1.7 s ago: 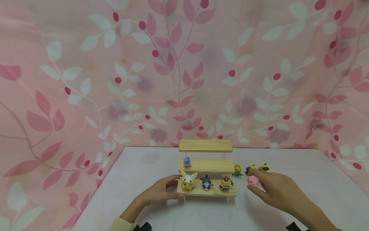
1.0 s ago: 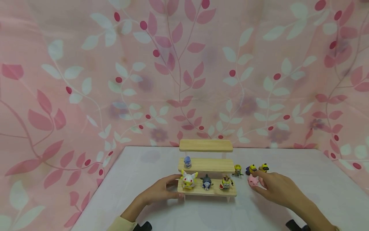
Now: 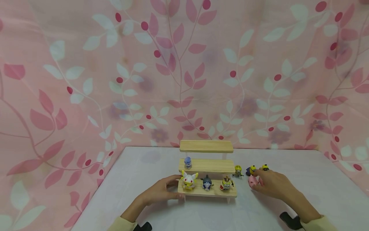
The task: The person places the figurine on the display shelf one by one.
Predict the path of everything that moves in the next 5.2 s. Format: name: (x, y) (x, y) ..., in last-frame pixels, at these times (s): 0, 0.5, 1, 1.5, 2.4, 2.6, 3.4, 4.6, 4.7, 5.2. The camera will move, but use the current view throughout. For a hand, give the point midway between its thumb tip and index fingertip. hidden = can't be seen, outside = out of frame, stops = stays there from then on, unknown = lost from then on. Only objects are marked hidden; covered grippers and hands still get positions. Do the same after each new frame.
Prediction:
pink pig figurine: (254, 182) (253, 182) (254, 182) (256, 183) (251, 177) (249, 176) (228, 166) (208, 163) (207, 163) (205, 163)
right hand: (252, 185) (253, 186) (254, 187) (255, 188) (251, 181) (248, 181) (227, 171) (207, 166) (206, 167) (204, 167)

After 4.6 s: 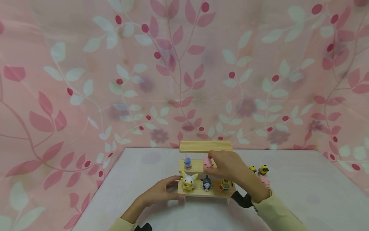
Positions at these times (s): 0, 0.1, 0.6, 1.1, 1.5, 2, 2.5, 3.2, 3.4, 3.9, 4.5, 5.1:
right hand: (206, 167) (205, 167) (203, 168) (206, 165) (213, 168) (222, 173) (233, 178) (250, 182) (254, 182) (259, 182) (263, 184) (263, 184)

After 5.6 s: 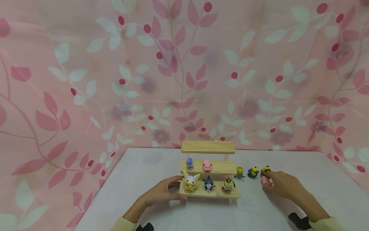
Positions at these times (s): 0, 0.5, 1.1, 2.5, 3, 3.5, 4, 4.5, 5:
pink pig figurine: (266, 182) (268, 183) (265, 181) (236, 165) (226, 163) (226, 163) stops
right hand: (266, 186) (266, 187) (262, 185) (234, 169) (225, 167) (223, 169) (228, 165) (236, 172) (241, 174)

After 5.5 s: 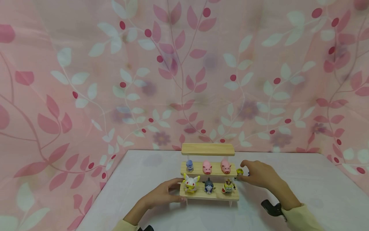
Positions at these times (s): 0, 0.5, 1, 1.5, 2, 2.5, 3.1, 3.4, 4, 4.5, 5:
yellow-green minion figurine: (240, 173) (240, 173) (240, 172) (242, 173) (247, 171) (245, 167) (226, 157) (215, 154) (197, 146) (191, 142) (190, 143)
right hand: (240, 175) (239, 174) (238, 176) (240, 177) (245, 175) (244, 170) (226, 161) (214, 158) (195, 150) (190, 145) (189, 145)

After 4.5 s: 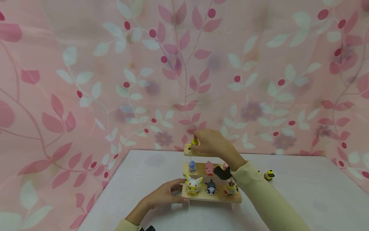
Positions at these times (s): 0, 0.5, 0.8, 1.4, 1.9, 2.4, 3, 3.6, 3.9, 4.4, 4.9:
right hand: (193, 146) (191, 146) (191, 146) (197, 145) (208, 154) (221, 166) (240, 173) (251, 180) (254, 180) (258, 178) (258, 178)

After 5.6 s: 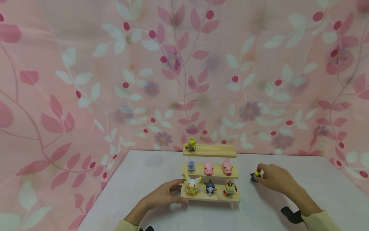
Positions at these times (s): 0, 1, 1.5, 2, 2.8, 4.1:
minion figurine with dark blue cape: (256, 176) (252, 167) (242, 160) (227, 150) (212, 144) (207, 145)
right hand: (257, 179) (253, 171) (244, 163) (228, 153) (212, 145) (209, 145)

